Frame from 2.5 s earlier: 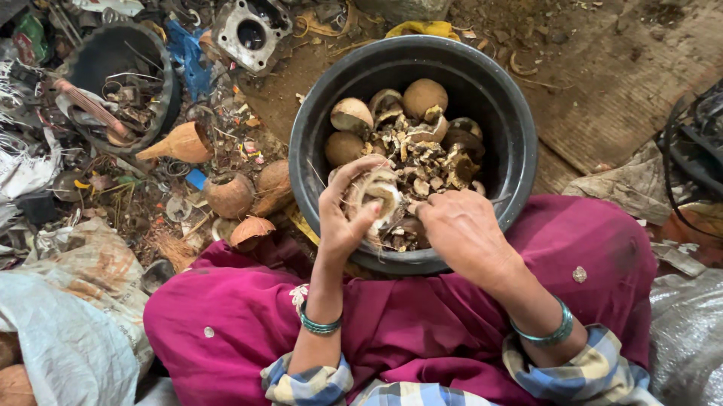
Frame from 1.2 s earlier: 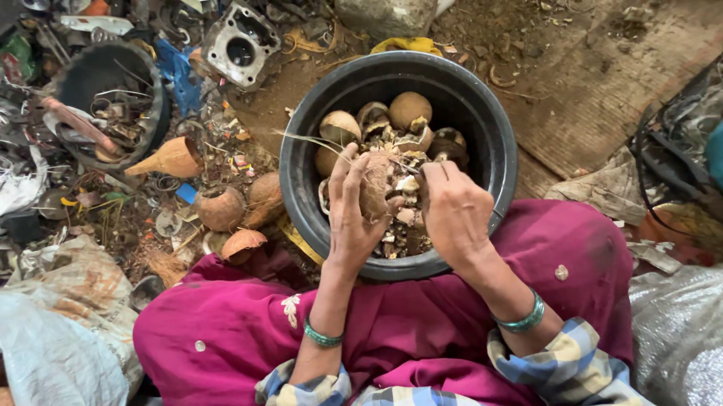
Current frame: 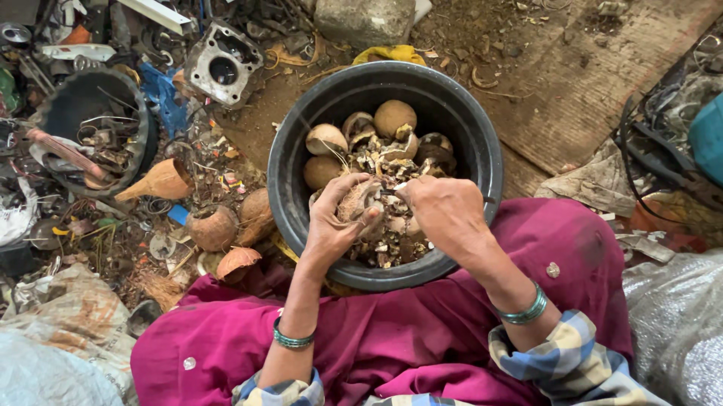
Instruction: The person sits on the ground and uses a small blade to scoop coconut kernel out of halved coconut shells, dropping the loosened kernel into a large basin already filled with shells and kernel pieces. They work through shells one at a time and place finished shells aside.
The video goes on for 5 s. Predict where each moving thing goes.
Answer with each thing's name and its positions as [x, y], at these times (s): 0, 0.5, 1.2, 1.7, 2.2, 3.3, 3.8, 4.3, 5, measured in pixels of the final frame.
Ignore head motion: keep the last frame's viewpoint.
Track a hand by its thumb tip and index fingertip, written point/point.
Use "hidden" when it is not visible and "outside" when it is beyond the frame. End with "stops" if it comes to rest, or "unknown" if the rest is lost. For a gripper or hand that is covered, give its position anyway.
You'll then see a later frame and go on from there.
hairy coconut half with white kernel: [358, 203] [349, 200] [341, 215] [338, 204] [408, 201] [419, 162] [310, 171] [366, 203] [333, 192]
small metal blade: [395, 192] [378, 185] [384, 205] [387, 178] [427, 122] [460, 129] [393, 167] [398, 176] [381, 182]
left hand: [379, 210]/[366, 176] [354, 195]/[330, 168] [368, 223]/[354, 193] [317, 199]/[317, 171] [406, 253]/[353, 179] [392, 251]/[340, 155] [253, 176]/[296, 141] [307, 179]/[359, 149] [276, 184]/[316, 156]
right hand: [409, 196]/[414, 198] [386, 213]/[405, 202] [395, 213]/[401, 211] [406, 186]/[412, 181] [425, 177]/[413, 163] [435, 145]/[426, 154] [414, 176]/[388, 179] [389, 203]/[395, 176] [401, 196]/[390, 210]

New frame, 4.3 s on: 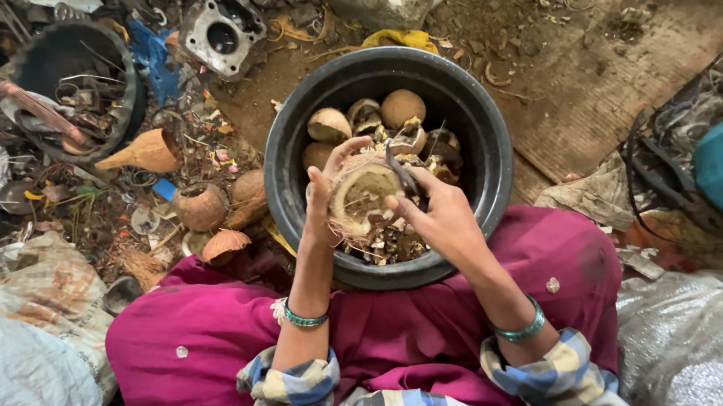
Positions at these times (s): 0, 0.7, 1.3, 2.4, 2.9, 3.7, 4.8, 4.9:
hairy coconut half with white kernel: [366, 197] [332, 182] [345, 195] [334, 190] [347, 215] [350, 195] [343, 208] [343, 208]
small metal blade: [401, 173] [382, 177] [380, 225] [356, 231] [368, 236] [369, 208] [355, 246] [355, 245]
left hand: [308, 168]/[363, 139] [273, 168]/[317, 143] [263, 172]/[333, 151] [260, 178]/[318, 152] [292, 184]/[347, 175] [313, 176]/[335, 154] [279, 171]/[338, 171] [278, 172]/[336, 173]
right hand: [390, 199]/[398, 172] [402, 193]/[389, 206] [401, 246]/[374, 226] [376, 235]/[368, 230] [389, 242]/[379, 231] [387, 219]/[384, 218] [387, 252]/[375, 250] [390, 252]/[377, 247]

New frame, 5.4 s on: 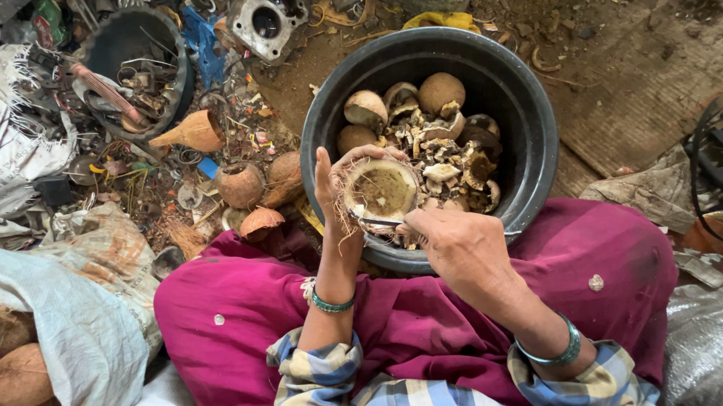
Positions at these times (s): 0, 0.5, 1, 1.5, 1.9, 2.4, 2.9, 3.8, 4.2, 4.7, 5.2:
hairy coconut half with white kernel: [380, 192] [379, 191] [380, 191] [380, 185] [367, 182] [388, 208] [385, 194] [357, 240] [358, 241] [366, 236] [370, 229]
small metal blade: [391, 223] [390, 224] [392, 224] [397, 220] [421, 204] [414, 241] [409, 241] [391, 259] [385, 274] [391, 269] [420, 231]
left hand: [316, 149]/[380, 155] [315, 147]/[380, 153] [317, 146]/[383, 153] [332, 154]/[380, 147] [305, 146]/[367, 148] [342, 174]/[405, 180] [370, 154]/[394, 159] [307, 212]/[371, 210] [298, 218]/[369, 211] [312, 205]/[378, 198] [311, 203]/[376, 192]
right hand: [418, 231]/[412, 226] [425, 234]/[412, 226] [422, 232]/[409, 226] [425, 226]/[418, 226] [445, 217]/[443, 213] [441, 243]/[436, 243] [424, 241]/[422, 242] [415, 282]/[409, 277] [412, 290]/[412, 289] [416, 287]/[417, 284] [441, 239]/[444, 241]

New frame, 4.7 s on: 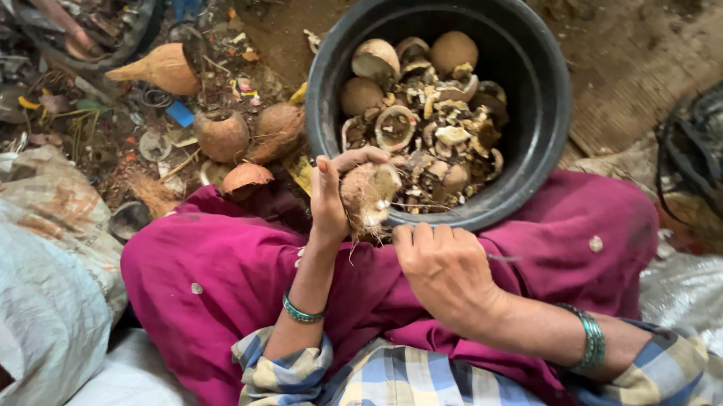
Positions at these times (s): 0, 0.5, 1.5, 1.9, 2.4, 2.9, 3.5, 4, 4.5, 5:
hairy coconut half with white kernel: [369, 196] [374, 189] [377, 211] [375, 212] [382, 211] [377, 189] [377, 208] [380, 209] [385, 204] [375, 191]
small metal blade: [391, 231] [422, 195] [413, 248] [414, 249] [407, 245] [405, 217] [409, 235] [404, 240] [407, 227] [400, 214]
left hand: [316, 159]/[381, 158] [315, 156]/[381, 151] [359, 194]/[406, 178] [356, 191]/[407, 181] [356, 182]/[408, 180] [322, 159]/[382, 146] [325, 192]/[397, 175] [336, 191]/[398, 175] [348, 186]/[396, 165] [310, 175]/[370, 151]
right hand: [416, 250]/[417, 247] [444, 203]/[445, 207] [448, 262]/[441, 249] [447, 264]/[439, 250] [438, 266]/[442, 266] [429, 233]/[431, 232] [438, 250]/[440, 243] [427, 253]/[437, 256] [428, 248]/[434, 246] [422, 232]/[422, 230]

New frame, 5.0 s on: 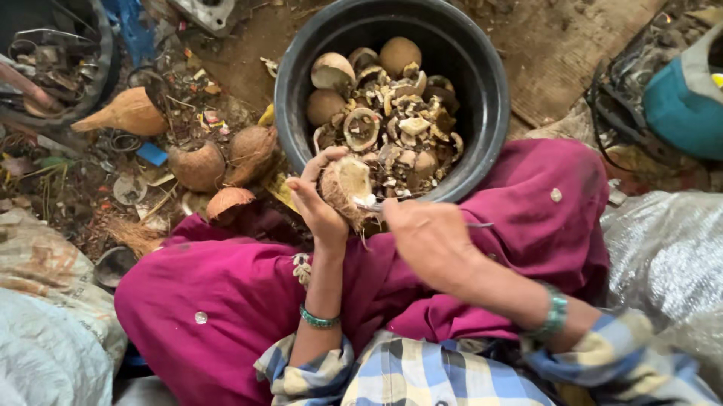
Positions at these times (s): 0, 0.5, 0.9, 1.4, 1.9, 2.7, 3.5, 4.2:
hairy coconut half with white kernel: [348, 188] [356, 192] [362, 195] [354, 183] [351, 189] [350, 188] [356, 204] [357, 204]
small metal blade: [376, 206] [393, 220] [392, 209] [388, 222] [394, 195] [406, 196] [388, 231] [391, 235]
left hand: [285, 182]/[337, 153] [312, 187]/[356, 151] [332, 174]/[369, 158] [309, 167]/[356, 151] [284, 174]/[342, 154] [284, 162]/[349, 156] [300, 175]/[365, 172] [303, 173]/[361, 172]
right hand: [399, 218]/[399, 217] [418, 226]/[420, 224] [416, 229]/[421, 225] [416, 224]/[421, 225] [412, 202]/[411, 206] [421, 199]/[416, 197] [426, 232]/[431, 226] [423, 243]/[426, 241]

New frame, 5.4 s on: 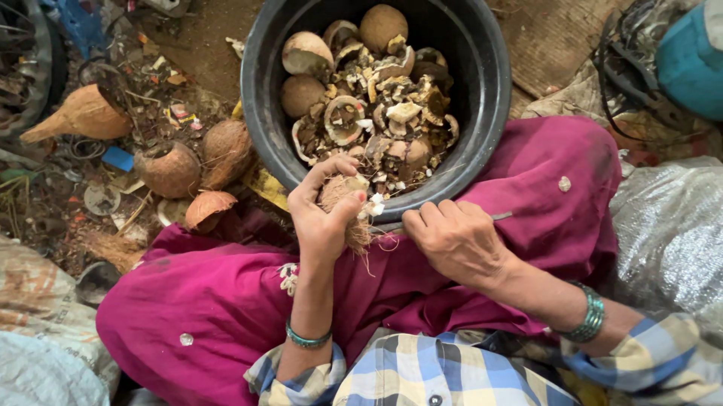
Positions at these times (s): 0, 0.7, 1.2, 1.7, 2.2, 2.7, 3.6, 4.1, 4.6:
hairy coconut half with white kernel: [345, 205] [333, 208] [339, 206] [336, 201] [298, 184] [290, 192] [221, 87] [203, 105] hidden
small metal blade: [394, 231] [399, 220] [400, 218] [398, 164] outside [538, 30] [535, 23] [533, 19] [530, 18]
brown coconut shell with tapered husk: [227, 152] [227, 152] [227, 152] [227, 152] [227, 152] [227, 152] [227, 152] [214, 150] [184, 89]
left hand: [357, 197]/[353, 176] [308, 194]/[316, 179] [324, 208]/[322, 158] [306, 195]/[319, 152] [245, 179]/[272, 139] [234, 187]/[260, 152] [162, 70]/[144, 51] [269, 134]/[242, 107] [258, 106]/[200, 77]
right hand: [412, 224]/[422, 225] [401, 215]/[419, 221] [414, 221]/[423, 216] [428, 178]/[430, 168] outside [540, 15]/[537, 13] [520, 1]/[498, 9] outside [530, 0]/[512, 1]

